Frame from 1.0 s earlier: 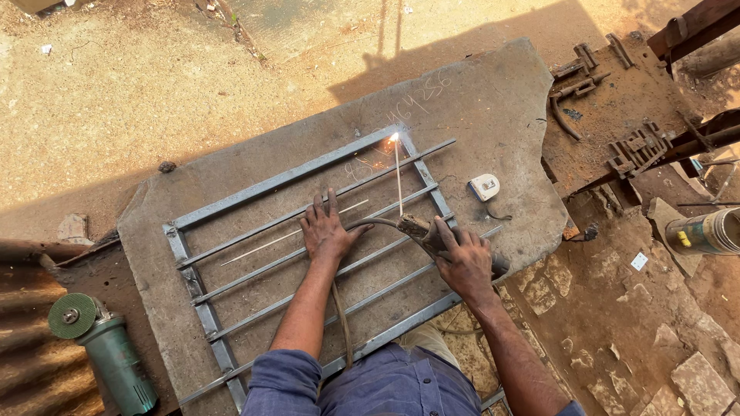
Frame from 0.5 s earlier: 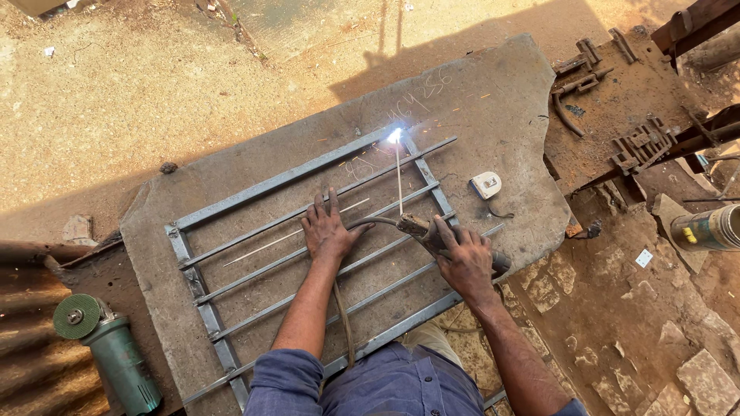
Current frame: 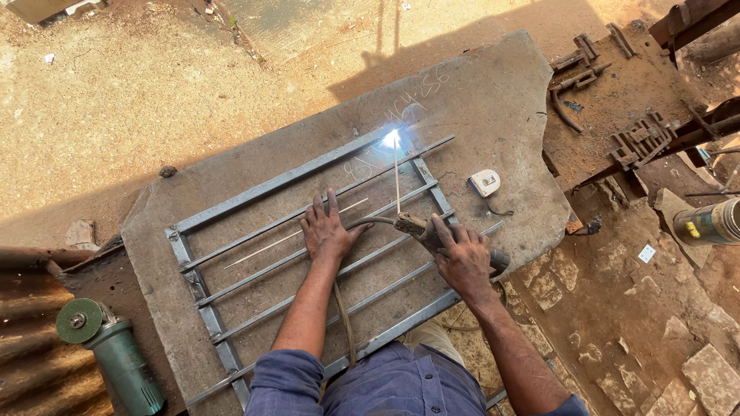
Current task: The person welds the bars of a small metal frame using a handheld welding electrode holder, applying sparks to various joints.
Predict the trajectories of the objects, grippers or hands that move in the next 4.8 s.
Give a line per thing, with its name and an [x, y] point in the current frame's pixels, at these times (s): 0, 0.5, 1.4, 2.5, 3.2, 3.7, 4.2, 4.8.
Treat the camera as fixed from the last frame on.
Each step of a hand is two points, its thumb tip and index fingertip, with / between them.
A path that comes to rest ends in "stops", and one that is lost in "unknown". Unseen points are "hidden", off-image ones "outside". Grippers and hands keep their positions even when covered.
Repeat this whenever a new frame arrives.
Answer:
welding electrode holder with cable: [443, 242] [443, 241] [442, 240] [469, 211] stops
right hand: [435, 254]/[436, 217] [435, 254]/[436, 216] [434, 253]/[436, 216] [450, 239]/[481, 193] [448, 238]/[479, 191] stops

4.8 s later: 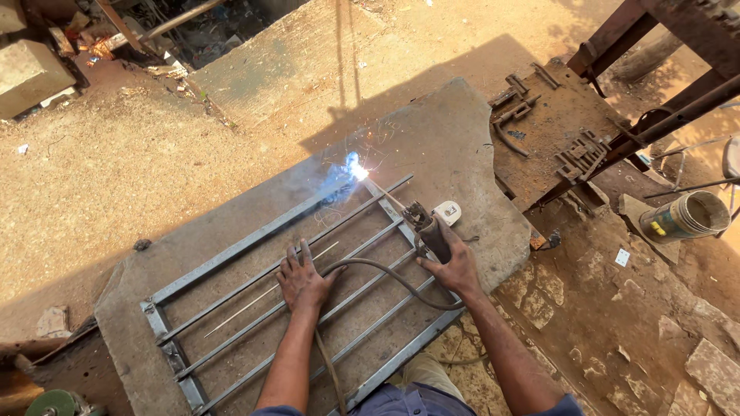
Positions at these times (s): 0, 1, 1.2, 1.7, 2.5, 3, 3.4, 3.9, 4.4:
welding electrode holder with cable: [431, 233] [533, 291] [596, 306] [718, 337] outside [683, 60] [551, 51] [500, 59] [472, 110]
spare white welding rod: [272, 289] [272, 289] [311, 298] [424, 360] [484, 297] [476, 271] [508, 241] [570, 279] [561, 296]
white tape measure: [447, 213] [447, 213] [447, 213] [447, 213] [447, 213] [469, 225] [489, 209] stops
left hand: [345, 270]/[299, 239] [337, 273]/[313, 258] [358, 286]/[339, 289] [479, 354]/[466, 343] [530, 261]/[496, 252] [494, 225]/[475, 228] [512, 205]/[500, 208] [563, 243]/[547, 249] [548, 261]/[532, 270]
right hand: [419, 262]/[439, 214] [542, 291]/[534, 267] [631, 307]/[602, 280] outside/[714, 307] outside [663, 36]/[665, 33] [561, 21]/[532, 35] [509, 30]/[481, 49] [475, 113]/[445, 100]

